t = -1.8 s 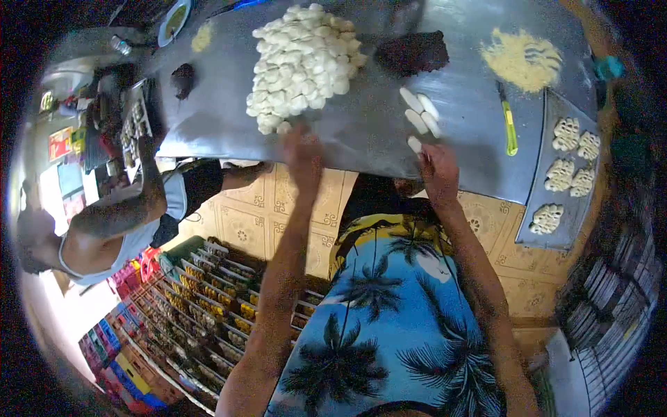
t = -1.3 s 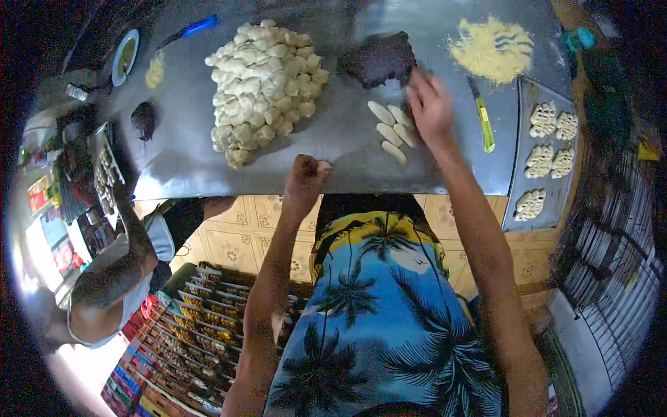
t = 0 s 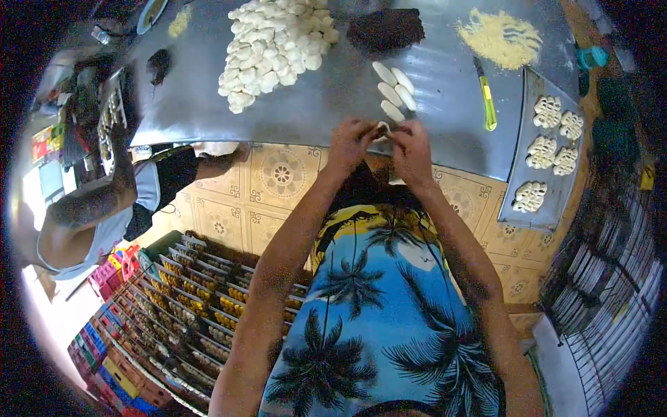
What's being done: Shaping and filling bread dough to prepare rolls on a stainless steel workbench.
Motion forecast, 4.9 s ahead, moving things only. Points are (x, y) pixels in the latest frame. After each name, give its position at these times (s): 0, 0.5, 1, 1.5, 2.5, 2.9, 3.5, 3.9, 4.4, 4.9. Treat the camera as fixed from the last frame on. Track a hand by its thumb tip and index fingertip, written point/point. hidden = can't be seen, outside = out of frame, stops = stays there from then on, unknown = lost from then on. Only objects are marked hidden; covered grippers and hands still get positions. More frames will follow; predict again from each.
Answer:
yellow-green utility knife: (487, 96) (487, 96) (487, 96) (487, 96) (485, 89) (455, 109) (417, 130) (419, 127) (413, 145) (409, 131)
left hand: (375, 131)/(374, 122) (375, 142)/(376, 122) (373, 141)/(375, 126) (376, 141)/(376, 126) (396, 133)/(401, 102) (401, 105)/(405, 83) (405, 109)/(408, 86) (404, 105)/(407, 83) (402, 110)/(404, 88) (400, 108)/(401, 91)
right hand: (396, 140)/(391, 119) (384, 142)/(384, 127) (393, 137)/(391, 125) (395, 146)/(389, 131) (472, 112)/(479, 111) (451, 121)/(453, 118) (411, 138)/(414, 113) (416, 133)/(419, 103) (412, 154)/(409, 129) (407, 128)/(408, 102)

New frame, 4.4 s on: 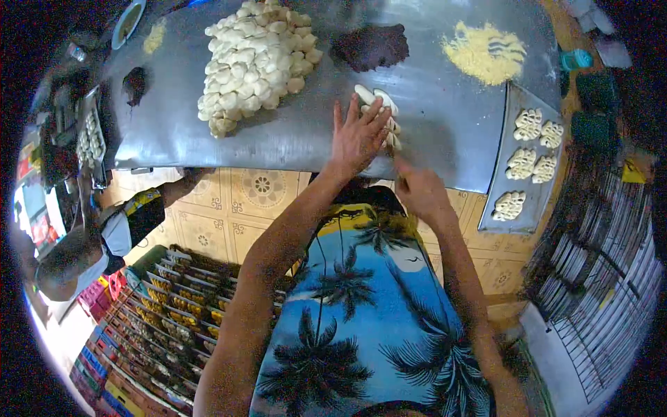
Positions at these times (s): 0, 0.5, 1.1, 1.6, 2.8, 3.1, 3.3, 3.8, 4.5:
yellow-green utility knife: (396, 167) (392, 154) (387, 153) (383, 145) (407, 161) (450, 106) (453, 111) stops
cluster of filled dough rolls: (379, 115) (378, 112) (379, 111) (379, 110) (378, 118) (375, 119) (368, 115) (423, 97) (506, 51)
left hand: (384, 130)/(387, 109) (382, 129)/(383, 111) (372, 127)/(372, 105) (368, 118)/(370, 99) (358, 132)/(354, 103) (360, 132)/(366, 83) (366, 133)/(385, 89) (427, 88)/(434, 88) (506, 63)/(518, 52)
right hand: (395, 175)/(392, 150) (390, 150)/(391, 124) (384, 151)/(383, 126) (376, 138)/(375, 115) (402, 172)/(410, 143) (418, 140)/(438, 117) (367, 132)/(393, 102) (417, 115)/(442, 94) (435, 199)/(447, 190)

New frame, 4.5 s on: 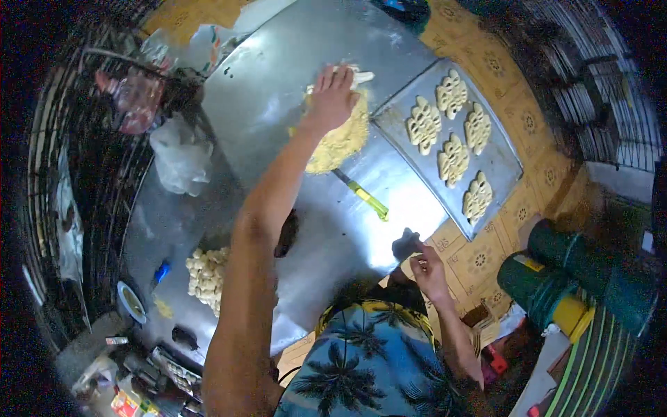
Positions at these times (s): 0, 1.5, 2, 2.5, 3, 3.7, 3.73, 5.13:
metal baking tray with scored breads: (453, 144) (456, 149) (445, 135) (434, 145) (437, 203) (374, 369) (373, 368) (396, 309)
cluster of filled dough rolls: (342, 83) (473, 199) (473, 199) (466, 203) (478, 283) (416, 385) (414, 384) (399, 320)
left hand: (353, 93)/(349, 70) (461, 182)/(456, 163) (447, 218)/(436, 213) (441, 214)/(439, 215) (452, 294)/(448, 291) (423, 379)/(420, 376) (421, 378)/(419, 376) (415, 297)/(414, 294)
right hand: (413, 260)/(417, 242) (502, 187)/(508, 169) (506, 173)/(505, 159) (489, 132)/(486, 124) (509, 156)/(501, 146) (387, 344)/(386, 336) (381, 345)/(380, 336) (370, 302)/(366, 298)

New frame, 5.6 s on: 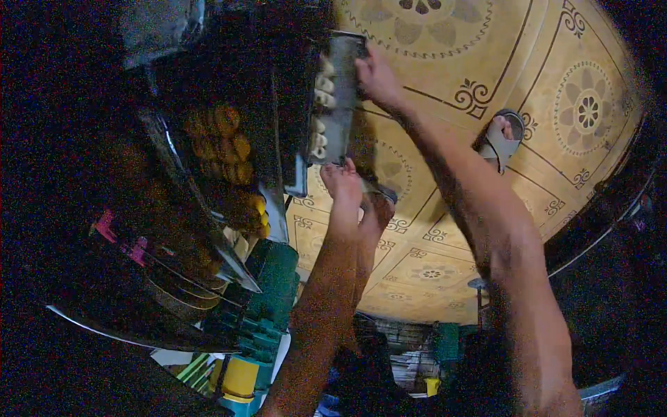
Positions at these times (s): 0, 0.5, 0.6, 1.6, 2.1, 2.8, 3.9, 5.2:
left hand: (331, 162)/(330, 160) (328, 163)/(326, 159) (322, 160)/(322, 155) (438, 305)/(442, 284) (346, 320)/(347, 298) (521, 349)/(530, 334) unknown
right hand: (360, 61)/(365, 53) (368, 67)/(371, 61) (356, 61)/(361, 52) (564, 271)/(563, 257) (468, 367)/(477, 352) (533, 398)/(537, 396) (575, 385)/(579, 386) (563, 386)/(569, 384)

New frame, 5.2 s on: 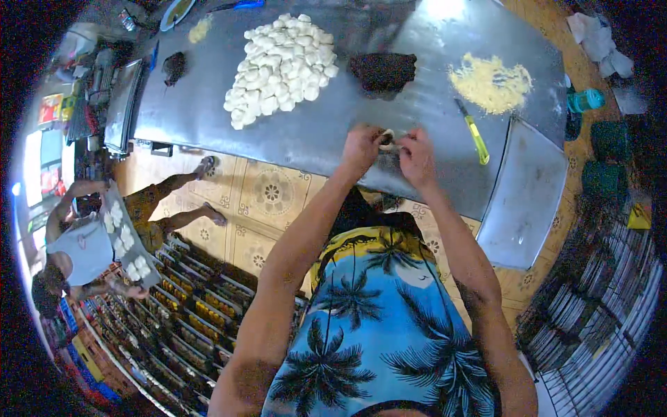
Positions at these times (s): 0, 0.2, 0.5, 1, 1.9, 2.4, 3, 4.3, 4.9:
small white dough roll: (387, 139) (384, 139) (387, 142) (386, 140) (382, 149) (372, 113) stops
small white dough roll: hidden hidden hidden hidden hidden (256, 120) (384, 151) (378, 152) (379, 155)
left hand: (383, 139)/(383, 129) (382, 144)/(383, 130) (380, 147)/(384, 131) (380, 143)/(382, 128) (358, 144)/(356, 127) (265, 118)/(260, 108) (384, 155)/(382, 152) (365, 159)/(368, 145) (375, 158)/(375, 143)
right hand: (398, 151)/(398, 135) (392, 140)/(394, 128) (391, 146)/(391, 134) (399, 148)/(396, 134) (389, 157)/(388, 144) (401, 112)/(405, 103) (396, 113)/(399, 114) (378, 156)/(381, 133) (384, 157)/(382, 145)

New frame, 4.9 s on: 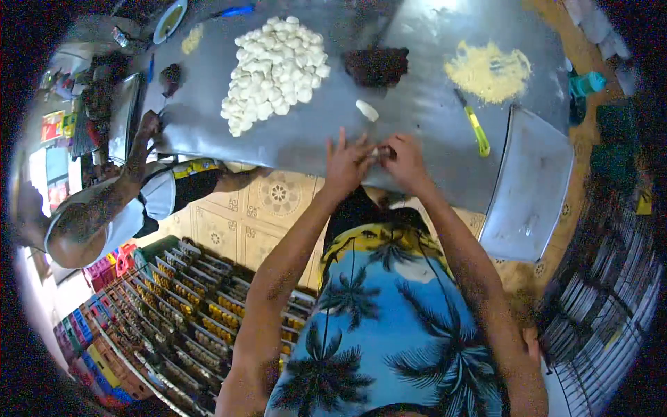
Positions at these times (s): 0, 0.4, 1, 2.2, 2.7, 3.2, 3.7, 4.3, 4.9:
small white dough roll: (377, 152) (375, 150) (391, 118) (381, 111) stops
small white dough roll: hidden hidden hidden (376, 151) (379, 150) (375, 151) (378, 158) (375, 162) (372, 127)
pinch of dark brown filling: hidden hidden hidden (394, 144) (379, 151) hidden hidden hidden hidden
left hand: (374, 155)/(374, 140) (372, 161)/(373, 147) (283, 106)/(275, 94) (377, 153)/(378, 151) (377, 150)/(371, 140) (376, 161)/(375, 143) (377, 161)/(376, 147) (370, 168)/(370, 154) (320, 123)/(318, 109)
right hand: (383, 154)/(381, 142) (384, 161)/(381, 148) (397, 132)/(401, 123) (400, 143)/(399, 143) (385, 151)/(388, 142) (383, 156)/(379, 144) (383, 162)/(386, 148) (386, 165)/(385, 153) (379, 135)/(384, 125)

